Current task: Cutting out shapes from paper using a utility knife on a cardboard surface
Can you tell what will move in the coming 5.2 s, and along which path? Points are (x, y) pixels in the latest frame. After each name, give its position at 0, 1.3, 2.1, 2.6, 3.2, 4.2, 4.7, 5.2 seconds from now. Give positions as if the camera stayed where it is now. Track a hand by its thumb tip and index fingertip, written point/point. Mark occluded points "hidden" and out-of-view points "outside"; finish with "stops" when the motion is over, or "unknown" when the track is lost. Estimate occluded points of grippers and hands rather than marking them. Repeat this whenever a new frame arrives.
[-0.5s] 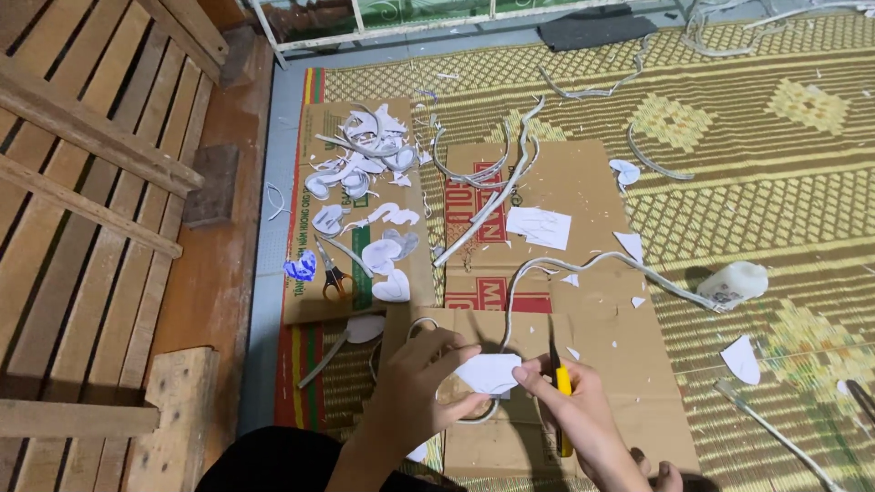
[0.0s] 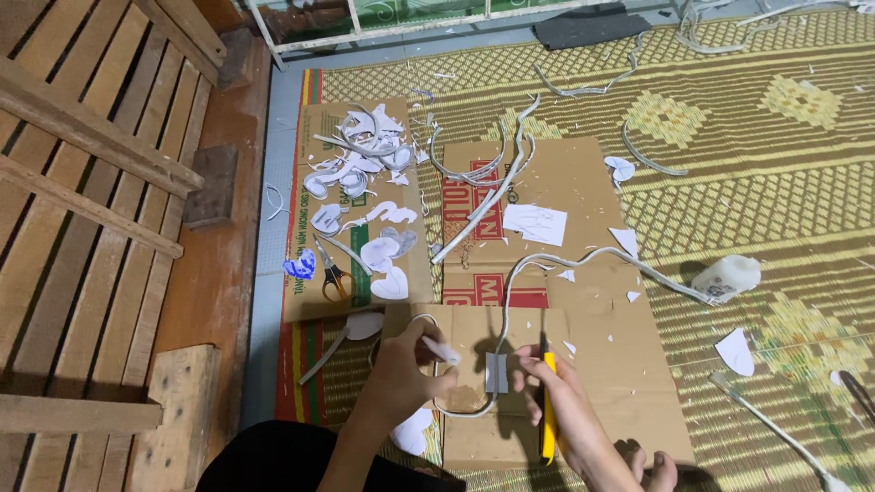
yellow and black utility knife: (548, 390) (576, 371) (500, 385) (501, 397) (503, 409) (495, 403) (497, 402) (500, 397)
white paper cutout: (442, 350) (458, 354) (458, 350) (470, 354) (474, 357) (477, 352) (482, 350) (485, 355)
left hand: (455, 375)/(443, 353) (457, 358)/(465, 347) (464, 347)/(465, 340) (477, 373)/(468, 350) (471, 356)/(472, 353) (467, 360)/(464, 363) (473, 364)/(470, 366) (479, 370)/(480, 375)
right hand: (524, 357)/(517, 357) (581, 338)/(570, 332) (491, 384)/(491, 391) (493, 397)/(487, 396) (492, 377)/(486, 394) (491, 379)/(498, 407) (497, 383)/(496, 405) (502, 379)/(505, 401)

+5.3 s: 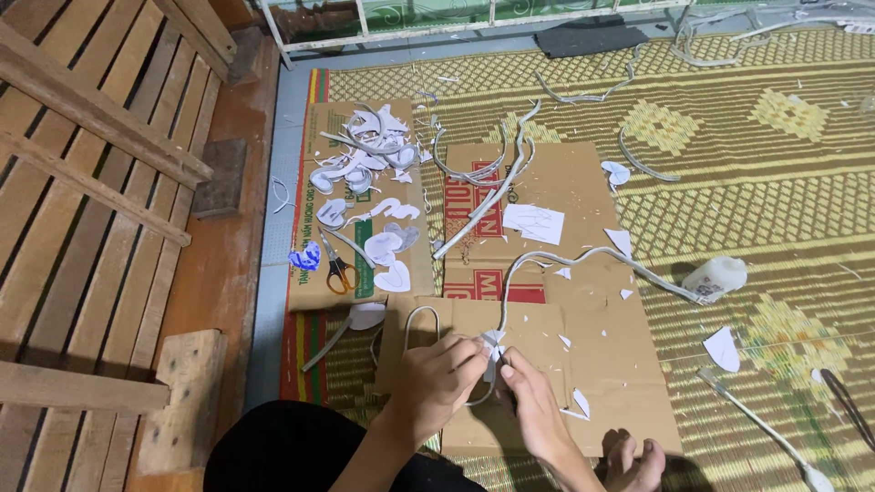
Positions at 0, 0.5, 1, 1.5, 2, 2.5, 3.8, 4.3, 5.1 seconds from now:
white paper cutout: (489, 340) (488, 337) (464, 337) (465, 340) (478, 340) (470, 342) stops
left hand: (482, 354)/(486, 359) (477, 349)/(482, 351) (470, 334)/(472, 329) (467, 338)/(462, 345) (474, 341)/(469, 356) (467, 336)/(459, 353) (470, 332)/(466, 343) (471, 334)/(469, 350) (466, 336)/(467, 341)
right hand: (504, 366)/(506, 386) (504, 366)/(504, 386) (493, 358)/(491, 382) (485, 380)/(490, 392) (490, 379)/(497, 381) (489, 385)/(493, 388) stops

